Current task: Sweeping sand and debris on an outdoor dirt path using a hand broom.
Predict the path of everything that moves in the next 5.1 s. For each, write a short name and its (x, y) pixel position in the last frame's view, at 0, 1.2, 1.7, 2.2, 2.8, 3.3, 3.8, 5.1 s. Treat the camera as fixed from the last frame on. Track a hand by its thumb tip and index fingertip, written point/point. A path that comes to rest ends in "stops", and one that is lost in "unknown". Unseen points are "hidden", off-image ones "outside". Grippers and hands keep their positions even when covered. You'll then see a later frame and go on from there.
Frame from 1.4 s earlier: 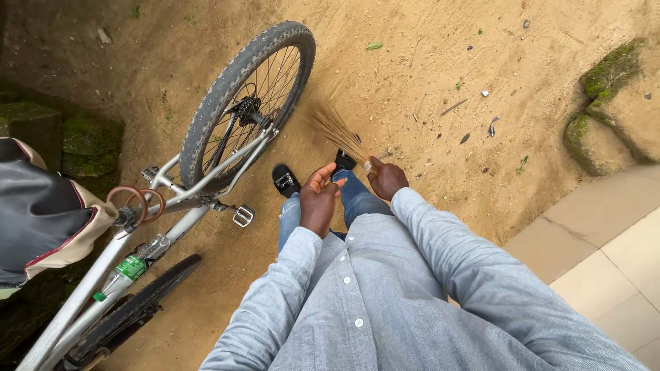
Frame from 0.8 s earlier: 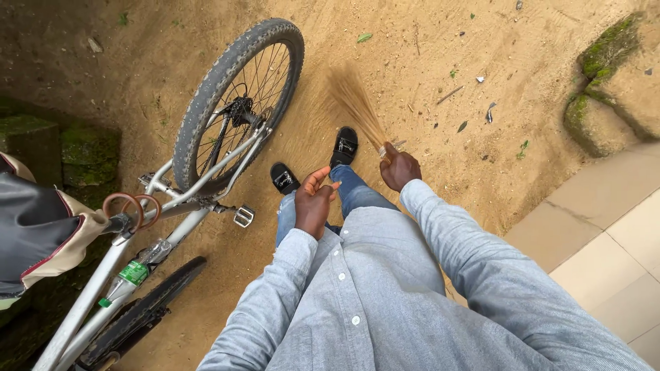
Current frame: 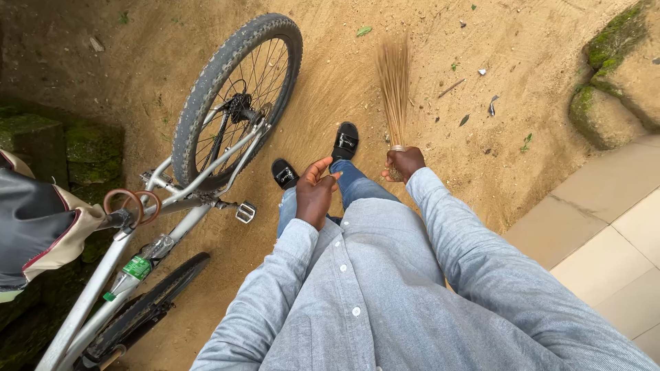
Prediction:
straw hand broom: (395, 106) (380, 147) (364, 185) (370, 229) (379, 263) (362, 246) (360, 184) (428, 128)
left hand: (332, 177)/(329, 159) (344, 156)/(323, 127) (326, 172)/(326, 148) (347, 187)/(353, 173) (374, 236)/(382, 220) (387, 216)/(390, 203) (425, 161)/(426, 145) (428, 130)/(426, 117)
right hand: (388, 157)/(389, 160) (388, 157)/(373, 160) (375, 203)/(360, 200) (381, 242)/(370, 240) (382, 268)/(370, 261) (363, 256)/(355, 247) (355, 172)/(352, 171) (389, 154)/(390, 149)

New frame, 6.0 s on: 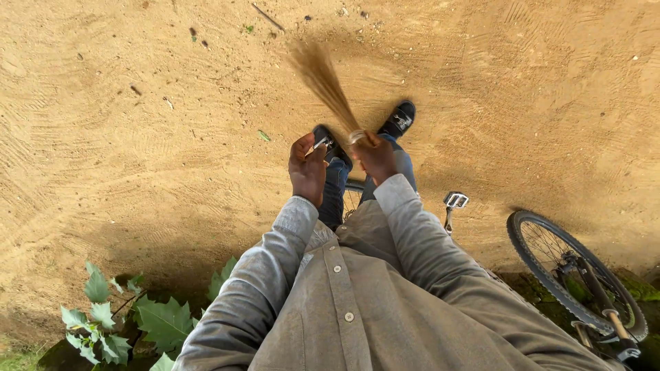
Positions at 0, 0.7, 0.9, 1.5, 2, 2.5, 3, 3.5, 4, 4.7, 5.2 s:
straw hand broom: (333, 98) (306, 84) (357, 50) (347, 52) outside (350, 25) outside outside outside outside outside
left hand: (321, 147)/(313, 137) (345, 107)/(335, 99) (353, 90)/(341, 85) (372, 72)/(359, 68) (387, 62)/(372, 57) (410, 35)/(394, 31) (415, 25)/(395, 18) outside outside outside outside
right hand: (354, 147)/(352, 137) (343, 122)/(341, 109) (382, 112)/(381, 101) (372, 107)/(375, 82) (432, 57)/(448, 47) (395, 82)/(396, 53) (491, 9)/(496, 12) (382, 22)/(384, 0) outside outside outside

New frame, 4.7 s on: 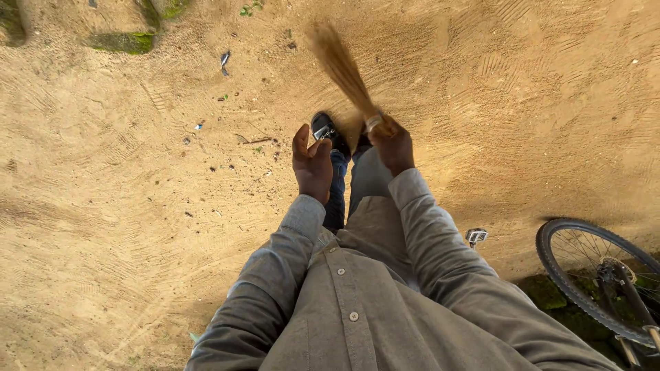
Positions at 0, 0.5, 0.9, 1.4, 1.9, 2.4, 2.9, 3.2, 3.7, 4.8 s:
straw hand broom: (351, 81) (325, 80) (370, 25) (298, 83) outside (307, 20) outside (246, 18) outside outside
left hand: (326, 142)/(306, 127) (330, 114)/(310, 100) (334, 97)/(314, 83) (340, 87)/(319, 75) (317, 68)/(320, 66) (338, 60)/(313, 52) (295, 27)/(278, 23) (274, 23)/(256, 20) (245, 24)/(231, 26) outside/(158, 9)
right hand: (371, 132)/(379, 115) (351, 127)/(355, 114) (396, 84)/(400, 70) (346, 101)/(341, 77) (399, 24)/(400, 18) (357, 60)/(359, 37) outside (303, 36)/(298, 7) outside outside

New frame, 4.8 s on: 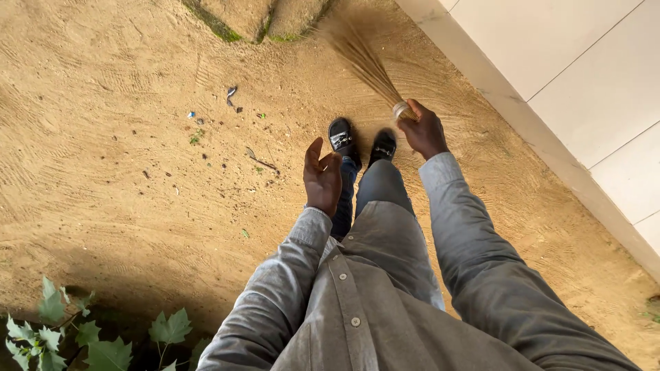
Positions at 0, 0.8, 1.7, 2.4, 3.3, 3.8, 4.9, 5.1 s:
straw hand broom: (375, 77) (370, 67) (316, 116) (354, 202) (374, 248) (320, 207) (380, 219) (382, 217)
left hand: (338, 156)/(322, 141) (332, 155)/(314, 146) (339, 202)/(326, 202) (397, 273)/(380, 268) (419, 286)/(398, 280) (409, 257)/(389, 255) (454, 270)/(434, 273) (450, 270)/(428, 271)
right hand: (395, 126)/(407, 101) (376, 125)/(393, 102) (337, 116)/(332, 99) (377, 180)/(379, 193) (399, 235)/(407, 235) (354, 195)/(358, 190) (389, 198)/(405, 197) (389, 196)/(407, 197)

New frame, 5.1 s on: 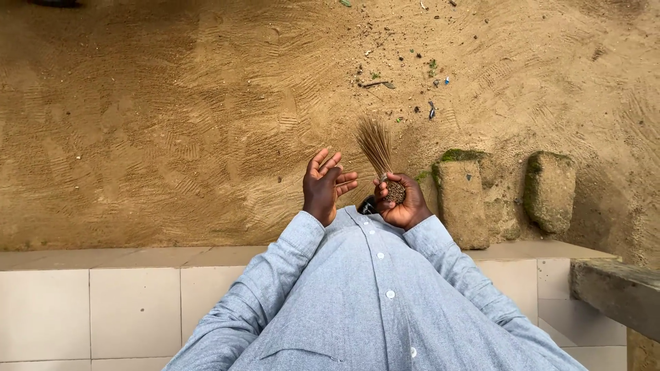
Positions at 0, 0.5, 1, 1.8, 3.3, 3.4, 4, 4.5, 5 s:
straw hand broom: (381, 160) (378, 163) (376, 164) (378, 167) (366, 160) (364, 160) (362, 169) (381, 160) (386, 156)
left hand: (337, 168)/(326, 150) (335, 165)/(326, 148) (326, 167)/(318, 149) (325, 170)/(318, 153) (314, 168)/(313, 153) (309, 168)/(309, 153) (317, 185)/(309, 160) (340, 164)/(334, 149) (358, 164)/(353, 156)
right hand: (390, 174)/(378, 180) (389, 174)/(376, 179) (383, 176)/(372, 180) (385, 183)/(374, 185) (381, 172)/(361, 178) (382, 174)/(359, 178) (376, 182)/(359, 187) (393, 172)/(387, 176) (394, 173)/(393, 178)

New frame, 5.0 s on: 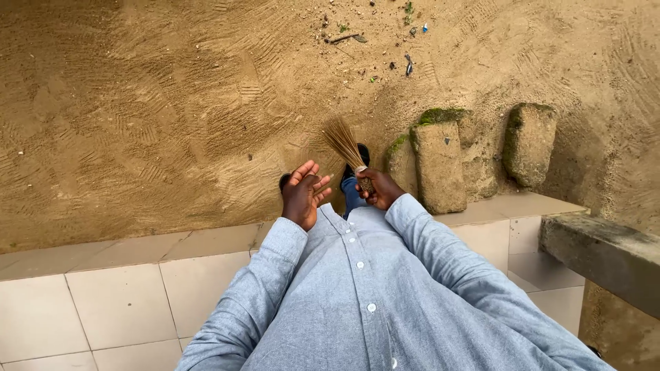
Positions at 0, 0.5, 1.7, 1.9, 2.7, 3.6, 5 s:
straw hand broom: (351, 153) (363, 142) (347, 122) (373, 99) (405, 50) (340, 27) outside
left hand: (316, 176)/(312, 163) (349, 153)/(344, 144) (368, 138)/(355, 127) (360, 140)/(345, 129) (339, 91)/(324, 82) (318, 49)/(302, 37) (286, 21)/(271, 13)
right hand: (360, 172)/(360, 176) (386, 164)/(387, 153) (375, 149)/(377, 133) (383, 131)/(390, 121) (381, 89)/(395, 82) (335, 73)/(351, 65) (350, 30)/(368, 27)

